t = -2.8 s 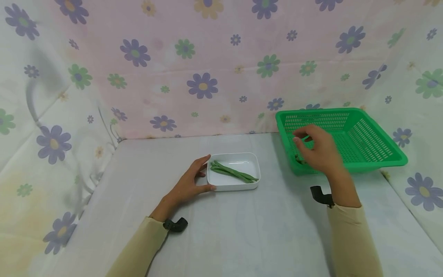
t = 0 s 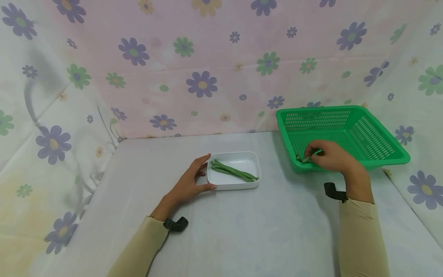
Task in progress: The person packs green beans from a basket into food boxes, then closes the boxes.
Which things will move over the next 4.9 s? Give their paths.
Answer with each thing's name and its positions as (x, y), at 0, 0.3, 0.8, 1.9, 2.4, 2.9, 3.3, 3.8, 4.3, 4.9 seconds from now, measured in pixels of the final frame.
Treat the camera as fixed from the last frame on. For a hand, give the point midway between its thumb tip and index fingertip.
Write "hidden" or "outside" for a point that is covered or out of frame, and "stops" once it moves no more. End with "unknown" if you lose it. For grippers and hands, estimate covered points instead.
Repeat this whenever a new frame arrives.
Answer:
green bean: (313, 155) (316, 149) (312, 135) (260, 141) (237, 147) (228, 158) (228, 166) (228, 169) stops
right hand: (304, 156) (305, 150) (304, 136) (254, 143) (234, 151) (223, 161) (223, 169) (225, 171) (230, 169) (255, 154)

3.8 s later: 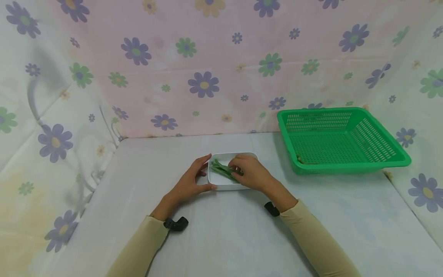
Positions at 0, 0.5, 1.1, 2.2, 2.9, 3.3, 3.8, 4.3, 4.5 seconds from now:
green bean: hidden hidden hidden hidden (309, 160) (310, 160) (310, 159) (311, 155) (312, 151)
right hand: (226, 172) (231, 169) (256, 155) (298, 151) (297, 156) (296, 160) (297, 158) (297, 154) (297, 150)

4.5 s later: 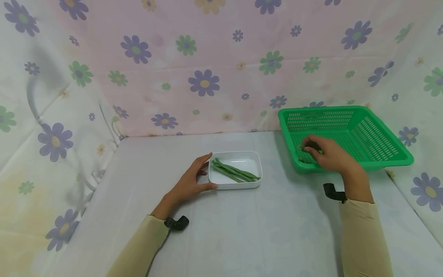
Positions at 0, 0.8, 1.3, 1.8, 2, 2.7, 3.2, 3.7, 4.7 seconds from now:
green bean: (313, 150) (307, 134) (296, 131) (276, 134) (267, 136) (240, 148) (233, 158) (232, 163) (233, 166)
right hand: (298, 149) (295, 135) (286, 132) (267, 136) (258, 138) (232, 150) (226, 160) (228, 165) (245, 160)

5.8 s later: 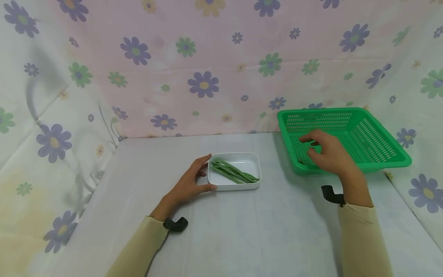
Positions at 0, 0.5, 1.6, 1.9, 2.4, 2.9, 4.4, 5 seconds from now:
green bean: hidden (309, 162) (310, 162) (310, 162) (307, 154) (297, 142) (240, 156) (230, 164)
right hand: (300, 145) (297, 157) (299, 160) (299, 159) (298, 151) (290, 142) (238, 158) (227, 165)

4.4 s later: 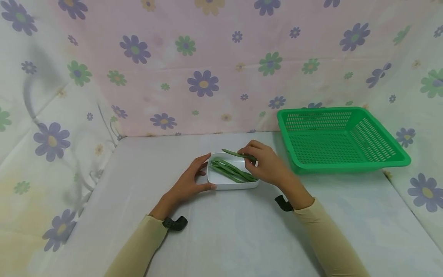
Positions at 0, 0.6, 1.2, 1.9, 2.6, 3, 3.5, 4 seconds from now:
green bean: (239, 155) (230, 163) stops
right hand: (238, 157) (227, 164) (225, 167) (231, 166) (262, 151) (285, 145) (299, 155) (300, 160)

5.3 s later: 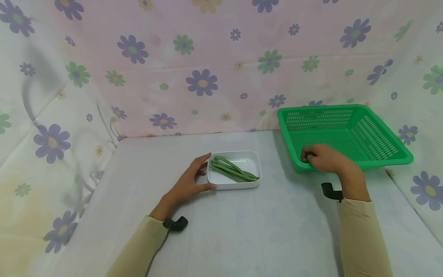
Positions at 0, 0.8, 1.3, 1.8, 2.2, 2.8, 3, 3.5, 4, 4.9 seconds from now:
green bean: (313, 158) (310, 145) (298, 142) (276, 146) (261, 148) (240, 156) (236, 159) (234, 164) (234, 165) (238, 167)
right hand: (302, 159) (299, 139) (287, 139) (266, 145) (252, 147) (235, 160) (231, 162) (225, 164) (223, 165) (249, 151)

